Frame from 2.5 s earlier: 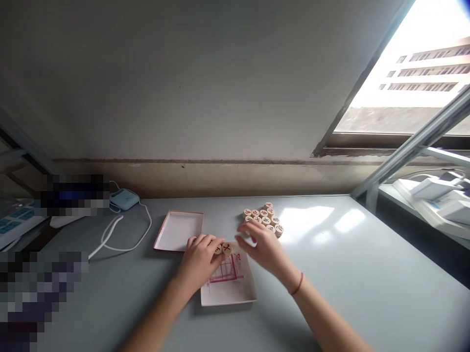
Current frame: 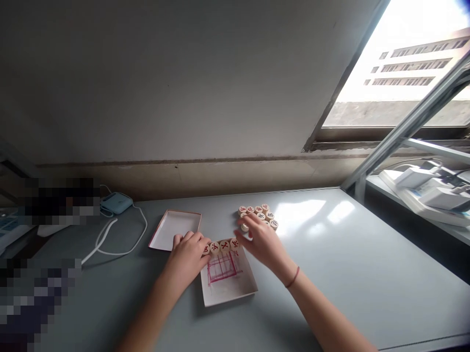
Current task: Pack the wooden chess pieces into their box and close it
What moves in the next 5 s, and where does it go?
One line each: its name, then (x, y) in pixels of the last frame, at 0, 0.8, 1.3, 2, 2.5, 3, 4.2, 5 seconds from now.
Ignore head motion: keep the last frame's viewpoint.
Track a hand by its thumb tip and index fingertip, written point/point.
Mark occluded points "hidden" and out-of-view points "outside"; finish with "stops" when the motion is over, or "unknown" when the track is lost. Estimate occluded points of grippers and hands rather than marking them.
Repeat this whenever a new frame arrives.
round wooden chess piece: (243, 209) (236, 207) (225, 233) (210, 257) stops
round wooden chess piece: (251, 209) (251, 209) (251, 209) (251, 209) (251, 209) (251, 209) (230, 224) (234, 221)
left hand: (206, 251)/(210, 250) (209, 248)/(210, 244) (211, 251)/(214, 247) (192, 252)/(203, 247) (194, 249)/(208, 244) (194, 250)/(208, 243) (223, 245)/(222, 227) (220, 262)/(220, 263)
right hand: (238, 231)/(237, 228) (240, 211)/(236, 211) (222, 234)/(223, 232) (216, 264)/(205, 258) (215, 263)/(213, 263) (231, 243)/(228, 237) (221, 234)/(224, 231) (238, 227)/(230, 226)

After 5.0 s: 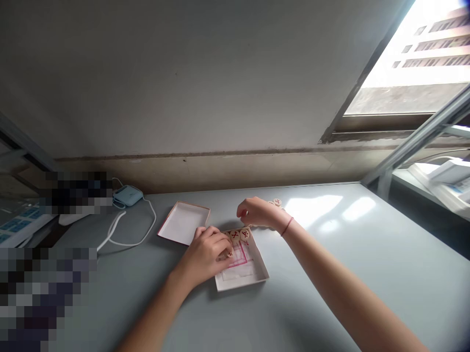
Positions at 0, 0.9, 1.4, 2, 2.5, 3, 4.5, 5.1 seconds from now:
round wooden chess piece: (243, 215) (236, 247) (230, 248) (231, 248) (228, 243) stops
round wooden chess piece: (269, 204) (269, 204) (269, 204) (269, 204) (269, 204) (266, 206) (252, 225) (244, 241)
left hand: (229, 256)/(229, 256) (228, 254)/(225, 251) (221, 252)/(223, 248) (218, 253)/(220, 252) (217, 247)/(219, 248) (222, 251)/(222, 240) (233, 240)/(233, 240) (237, 249)/(234, 241)
right hand: (248, 221)/(239, 221) (240, 250)/(234, 250) (239, 249)/(231, 250) (239, 251)/(235, 256) (235, 246)/(233, 251) (260, 208)/(257, 204) (253, 216)/(247, 219) (247, 244)/(246, 247)

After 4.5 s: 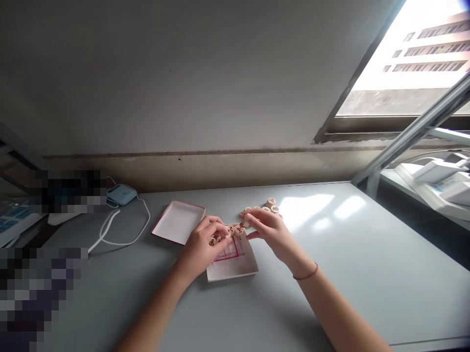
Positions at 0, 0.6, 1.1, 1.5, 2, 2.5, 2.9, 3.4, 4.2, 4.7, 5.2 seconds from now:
round wooden chess piece: (245, 223) (237, 239) (231, 239) stops
round wooden chess piece: (271, 201) (271, 201) (271, 201) (271, 201) (269, 201) (235, 232) (257, 218) (243, 236) stops
round wooden chess piece: (248, 210) (248, 210) (248, 210) (248, 210) (248, 210) (248, 210) (248, 210) (248, 210) (247, 209) (230, 221) (230, 236)
left hand: (227, 238)/(227, 238) (231, 247)/(228, 240) (220, 243)/(221, 226) (222, 243)/(220, 225) (229, 241)/(221, 221) (236, 240)/(238, 224) (241, 245)/(243, 245) (228, 242)/(229, 236) (213, 242)/(218, 225) (222, 233)/(225, 214) (208, 257)/(214, 257)
right hand: (246, 214)/(241, 217) (240, 242)/(239, 244) (235, 243)/(233, 246) (239, 229)/(238, 227) (270, 201)/(268, 200) (233, 234)/(233, 234) (254, 218)/(252, 214) (248, 243)/(246, 248) (247, 211)/(245, 207) (226, 222)/(226, 219) (227, 241)/(228, 236)

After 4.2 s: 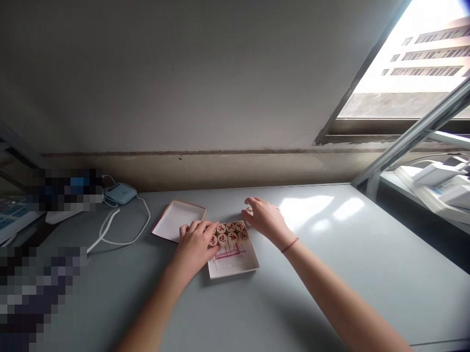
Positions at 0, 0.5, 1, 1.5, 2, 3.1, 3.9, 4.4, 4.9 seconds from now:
round wooden chess piece: (249, 210) (233, 222) (233, 237) (225, 249) (217, 253) hidden hidden hidden hidden
round wooden chess piece: (258, 211) (258, 211) (258, 211) (258, 211) (258, 211) (244, 213) (242, 232) (235, 250) (226, 251)
left hand: (215, 243)/(220, 226) (225, 234)/(228, 215) (210, 257)/(216, 258) (211, 258)/(215, 261) (203, 243)/(212, 244) (218, 239)/(219, 220) (227, 256)/(231, 259) (226, 255)/(225, 260) (215, 255)/(216, 257)
right hand: (249, 212)/(247, 208) (229, 223)/(228, 220) (230, 242)/(230, 237) (233, 256)/(219, 249) (225, 256)/(218, 257) (235, 214)/(234, 210) (241, 231)/(238, 228) (238, 255)/(236, 255) (232, 256)/(226, 258)

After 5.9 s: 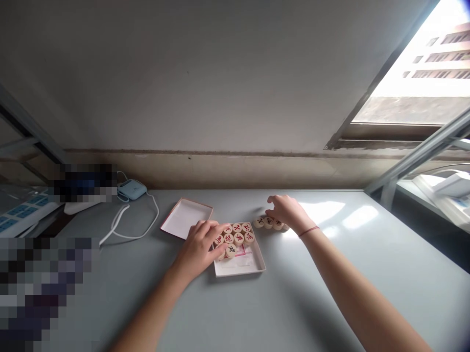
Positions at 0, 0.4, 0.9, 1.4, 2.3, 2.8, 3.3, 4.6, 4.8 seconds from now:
open white chess box: (239, 251) (239, 251) (239, 251) (239, 251) (239, 251) (239, 251) (239, 251) (237, 247) (237, 241)
round wooden chess piece: (270, 211) (248, 225) (257, 227) (253, 234) (239, 233) stops
round wooden chess piece: (285, 213) (285, 213) (285, 213) (285, 213) (285, 213) (284, 213) (252, 236) (253, 248) (251, 240)
left hand: (222, 244)/(230, 226) (252, 234)/(250, 211) (246, 242)/(243, 241) (247, 258)/(243, 254) (237, 255)/(240, 227) (241, 262)/(241, 226) (249, 244)/(255, 231) (247, 271)/(237, 275) (244, 262)/(237, 266)
right hand: (271, 211)/(269, 203) (246, 215)/(241, 205) (257, 221)/(251, 226) (257, 240)/(250, 232) (250, 241)/(248, 243) (285, 212)/(284, 210) (249, 239)/(247, 237) (260, 254)/(256, 256) (258, 246)/(253, 249)

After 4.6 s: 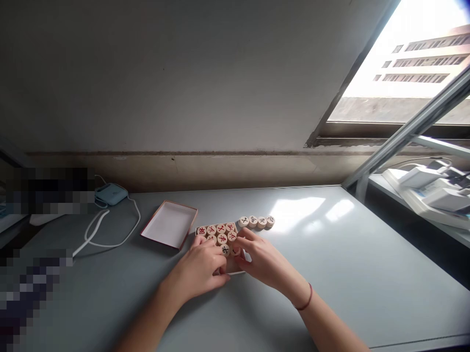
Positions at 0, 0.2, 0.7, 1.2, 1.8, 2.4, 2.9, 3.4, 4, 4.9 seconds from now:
open white chess box: (220, 249) (220, 243) (217, 237) stops
round wooden chess piece: (236, 249) (234, 241) (231, 234) (231, 234) (231, 234) (231, 234) (231, 234) (231, 234) hidden hidden
round wooden chess piece: (245, 221) (245, 221) (239, 220) (209, 242) (220, 239) (207, 251) (202, 252) stops
round wooden chess piece: (253, 221) (253, 221) (253, 221) (253, 221) (253, 221) (253, 221) (248, 220) (243, 219) (230, 229) (215, 250)
left hand: (230, 273)/(220, 278) (227, 264)/(221, 269) (222, 252)/(216, 250) (205, 248)/(210, 234) (203, 255)/(203, 258) (210, 273)/(201, 251) (210, 269)/(202, 256) (215, 247)/(220, 230) (211, 247)/(215, 246) (208, 261)/(206, 254)
right hand: (243, 255)/(238, 258) (241, 247)/(236, 250) (248, 227)/(240, 224) (204, 245)/(206, 243) (216, 242)/(218, 241) (210, 258)/(206, 254) (240, 230)/(233, 221) (240, 224)/(239, 218) (226, 229)/(227, 229) (217, 255)/(217, 253)

